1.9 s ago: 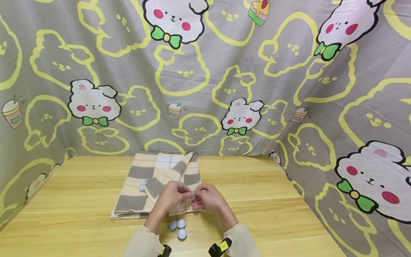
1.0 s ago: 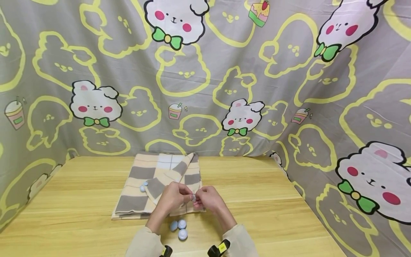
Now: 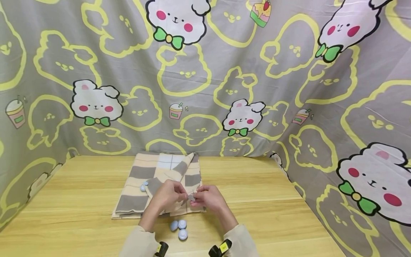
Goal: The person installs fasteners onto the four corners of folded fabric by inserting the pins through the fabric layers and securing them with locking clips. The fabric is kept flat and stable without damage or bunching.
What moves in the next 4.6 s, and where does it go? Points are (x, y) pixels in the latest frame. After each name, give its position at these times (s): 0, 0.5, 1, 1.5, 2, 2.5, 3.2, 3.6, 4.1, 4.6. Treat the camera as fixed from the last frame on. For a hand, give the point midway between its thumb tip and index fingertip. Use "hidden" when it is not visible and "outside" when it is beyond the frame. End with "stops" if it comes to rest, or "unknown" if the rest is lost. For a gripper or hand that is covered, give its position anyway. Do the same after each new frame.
light blue round fastener cap: (174, 226) (174, 226) (174, 228) (180, 206) (185, 186) (187, 186) (187, 187) (189, 186) stops
left hand: (185, 200) (174, 221) (173, 227) (176, 209) (186, 189) (188, 189) (189, 189) stops

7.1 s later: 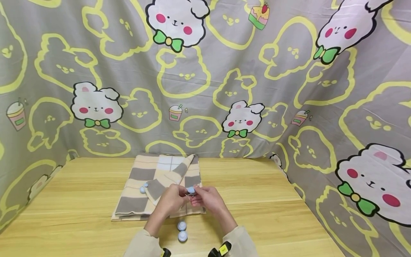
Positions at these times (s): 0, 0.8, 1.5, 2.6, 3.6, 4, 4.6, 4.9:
light blue round fastener cap: (191, 190) (170, 180) (151, 182) stops
left hand: (190, 201) (168, 187) (146, 189) (178, 193) (194, 208) (194, 203) (193, 199) (192, 199)
right hand: (191, 192) (195, 193) (197, 193) (199, 213) (201, 205) (199, 198) (196, 195) (199, 192)

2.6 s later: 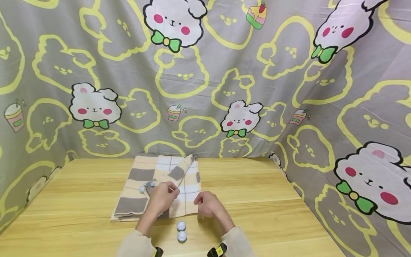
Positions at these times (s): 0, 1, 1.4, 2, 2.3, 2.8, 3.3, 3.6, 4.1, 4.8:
small blue fastener pin: hidden hidden hidden hidden hidden (213, 207) (213, 207) (213, 207) (207, 203) (198, 197)
left hand: (177, 193) (193, 208) (193, 203) (192, 199) (191, 199) (188, 197) (186, 195) stops
right hand: (198, 213) (200, 205) (198, 198) (195, 194) (198, 192) (208, 195) (214, 205) (216, 208) (211, 200) (198, 199)

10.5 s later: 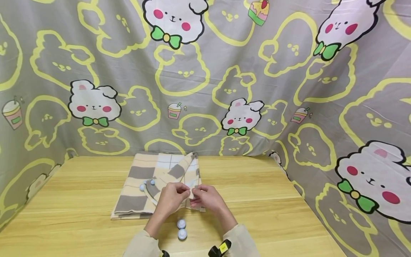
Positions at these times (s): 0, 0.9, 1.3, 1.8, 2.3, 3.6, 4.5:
light blue round fastener cap: (181, 223) (181, 223) (181, 223) (181, 223) (181, 223) (183, 214) (186, 187)
left hand: (190, 194) (192, 196) (193, 197) (191, 195) (188, 195) (185, 211) (187, 187)

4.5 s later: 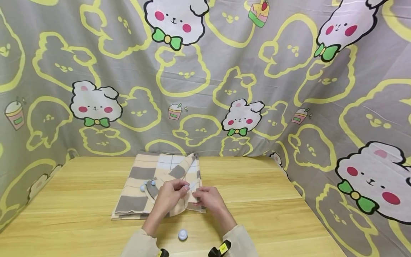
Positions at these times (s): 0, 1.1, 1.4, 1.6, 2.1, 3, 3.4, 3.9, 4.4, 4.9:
light blue round fastener cap: (186, 187) (190, 187) (191, 187) (191, 187) (192, 188) (191, 190) (191, 191) (191, 190) (186, 187) (157, 177)
left hand: (188, 188) (188, 187) (189, 189) (190, 189) (192, 188) (189, 189) (190, 190) (191, 202) (181, 194) (154, 186)

